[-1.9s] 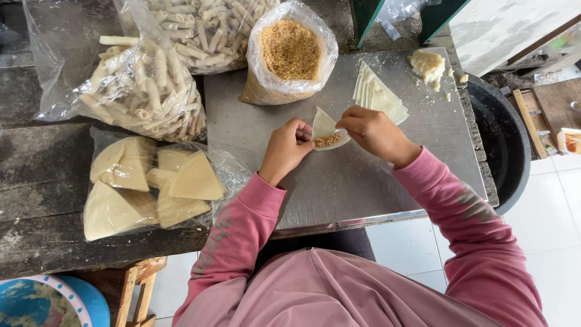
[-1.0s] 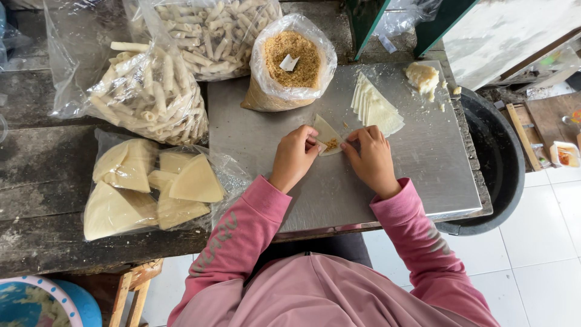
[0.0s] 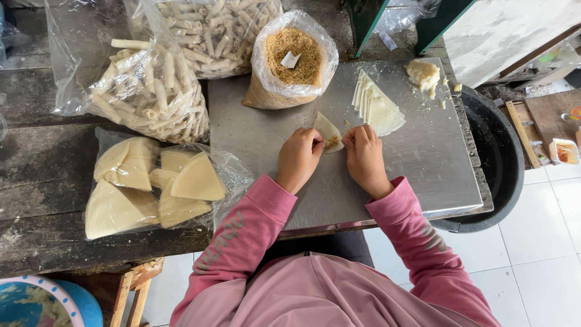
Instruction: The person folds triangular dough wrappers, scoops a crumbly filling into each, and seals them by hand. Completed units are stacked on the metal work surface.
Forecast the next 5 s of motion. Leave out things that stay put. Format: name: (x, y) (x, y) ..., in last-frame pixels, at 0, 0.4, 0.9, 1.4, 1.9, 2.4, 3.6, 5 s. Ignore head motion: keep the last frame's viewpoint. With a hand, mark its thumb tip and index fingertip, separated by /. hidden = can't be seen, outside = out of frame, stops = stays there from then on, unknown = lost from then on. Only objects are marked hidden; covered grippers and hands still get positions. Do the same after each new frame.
left hand: (324, 143)/(319, 141) (325, 143)/(319, 141) (324, 146)/(321, 144) (323, 147)/(319, 147) (315, 142)/(312, 133) (322, 142)/(321, 141) (319, 132)/(314, 132) (321, 128)/(312, 126)
right hand: (343, 139)/(347, 138) (335, 148)/(329, 140) (330, 159)/(327, 146) (331, 159)/(328, 148) (328, 142)/(326, 138) (331, 144)/(330, 137) (326, 130)/(328, 128) (357, 112)/(360, 109)

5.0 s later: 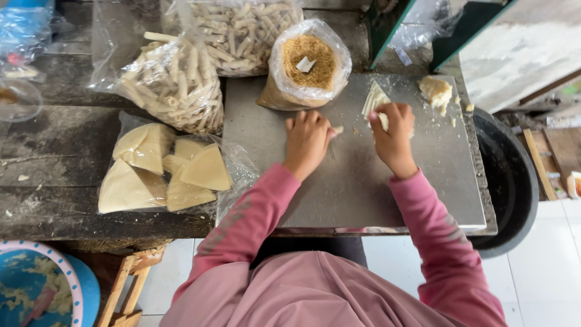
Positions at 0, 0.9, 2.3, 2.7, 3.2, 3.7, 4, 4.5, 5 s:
small white plastic scoop: (306, 64) (306, 64) (306, 64) (316, 52) (299, 60) (339, 72) (344, 132) (334, 135) (316, 64)
triangular dough wrapper: (335, 131) (364, 139) hidden hidden hidden hidden hidden hidden hidden
triangular dough wrapper: (383, 121) (404, 130) (339, 137) stops
left hand: (336, 127)/(327, 125) (366, 137)/(366, 135) (328, 138)/(323, 128) (327, 138)/(323, 128) (327, 134)/(322, 128) (324, 140)/(321, 129) (323, 140)/(321, 132) (325, 140)/(323, 130) (330, 134)/(326, 131)
right hand: (373, 116)/(375, 113) (397, 130)/(397, 128) (324, 47)/(315, 41) (321, 48)/(320, 41) (301, 56)/(304, 53) (353, 64)/(351, 61) (350, 122)/(349, 120) (350, 136)/(344, 131) (339, 55)/(343, 46)

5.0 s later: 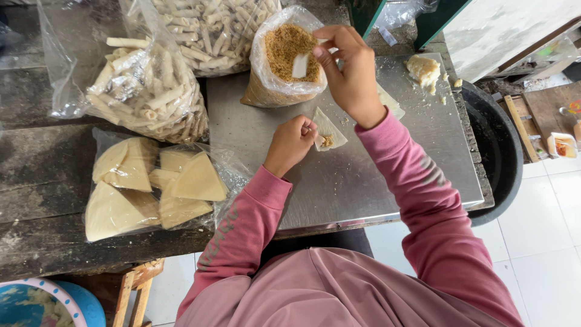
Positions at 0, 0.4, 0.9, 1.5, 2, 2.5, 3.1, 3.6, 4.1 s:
triangular dough wrapper: (327, 134) (327, 132) (324, 128) (321, 128) (320, 125) (319, 131) stops
left hand: (316, 131)/(312, 128) (321, 137)/(315, 129) (323, 140)/(318, 136) (318, 148)/(315, 144) (317, 142)/(315, 139) (317, 134)/(313, 132) (318, 134)/(313, 131) (313, 128)/(307, 127) (314, 131)/(309, 131)
right hand: (317, 50)/(321, 40) (344, 135)/(352, 128) (331, 141)/(329, 135) (327, 146)/(325, 140) (326, 150)/(325, 140) (324, 133)/(328, 130) (322, 132)/(323, 129) stops

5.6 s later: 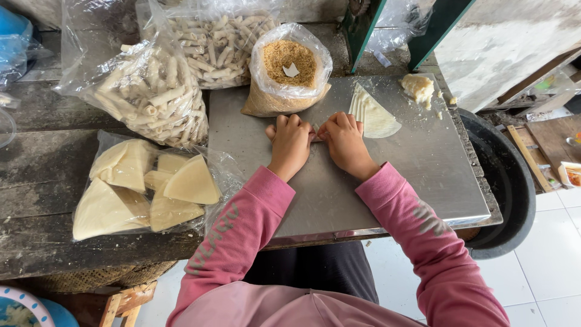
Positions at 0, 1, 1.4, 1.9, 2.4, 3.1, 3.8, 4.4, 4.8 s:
triangular dough wrapper: (316, 134) (314, 129) (317, 124) (321, 120) (75, 9) hidden hidden hidden hidden
triangular dough wrapper: hidden hidden hidden hidden hidden hidden hidden (332, 134) (308, 149)
fanned stack of dough wrappers: (373, 114) (373, 114) (373, 114) (373, 114) (373, 114) (381, 109) (389, 106) (391, 106) (366, 106)
left hand: (314, 135)/(311, 134) (309, 136)/(314, 134) (310, 135)/(316, 123) (317, 124)/(308, 120) (95, 16)/(54, 5) (355, 137)/(362, 134) (377, 123)/(366, 109) (335, 120)/(333, 119) (303, 142)/(305, 124)
right hand: (324, 136)/(320, 134) (337, 141)/(318, 124) (336, 137)/(319, 122) (378, 113)/(370, 106) (369, 119)/(369, 114) (406, 96)/(404, 90) (427, 83)/(424, 80) (422, 85)/(419, 81) (346, 128)/(341, 124)

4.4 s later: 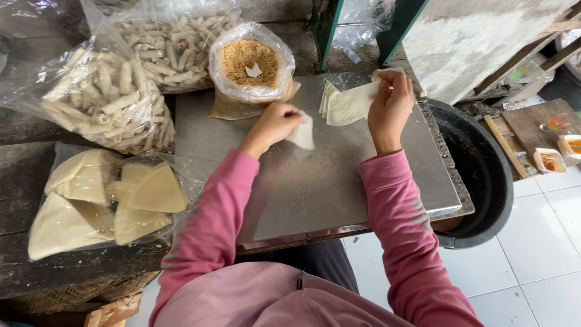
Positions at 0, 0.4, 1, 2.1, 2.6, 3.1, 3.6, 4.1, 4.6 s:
small white plastic scoop: (253, 70) (253, 70) (253, 70) (253, 70) (244, 67) (233, 54) (238, 54) stops
triangular dough wrapper: (302, 133) (277, 149) (271, 148) stops
triangular dough wrapper: hidden (301, 135) (282, 154) stops
fanned stack of dough wrappers: (350, 103) (319, 104) (301, 108) (273, 116) stops
left hand: (304, 119)/(303, 118) (271, 143)/(273, 124) (262, 148)/(257, 117) (258, 155)/(241, 145) (259, 155)/(252, 151) (258, 146)/(250, 143) stops
right hand: (385, 80)/(381, 76) (313, 126)/(307, 123) (326, 97)/(322, 98) (259, 70)/(265, 65) (245, 76)/(267, 71) (237, 50)/(252, 46) (233, 49)/(245, 41) (245, 42)/(247, 43) (239, 47)/(237, 43)

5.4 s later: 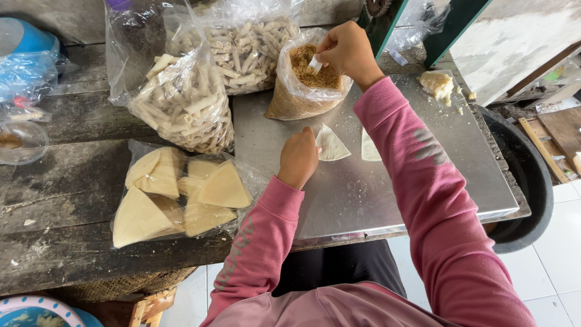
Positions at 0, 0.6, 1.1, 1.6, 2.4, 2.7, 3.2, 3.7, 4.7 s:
small white plastic scoop: (316, 63) (340, 67) (331, 146) (329, 115) (325, 65) (347, 85) (328, 143) (351, 112) (321, 70)
left hand: (318, 148)/(309, 142) (318, 149)/(313, 148) (315, 148)/(316, 153) (313, 148)/(313, 156) (310, 145)/(312, 154) (311, 146)/(312, 153) (313, 147)/(313, 154) (316, 146)/(314, 149) (330, 150)/(325, 144)
right hand: (319, 58)/(320, 55) (349, 60)/(350, 58) (337, 138)/(337, 135) (349, 141)/(346, 141) (329, 57)/(330, 54) (357, 78)/(357, 75) (338, 138)/(338, 136) (367, 104)/(364, 112) (349, 151)/(356, 149)

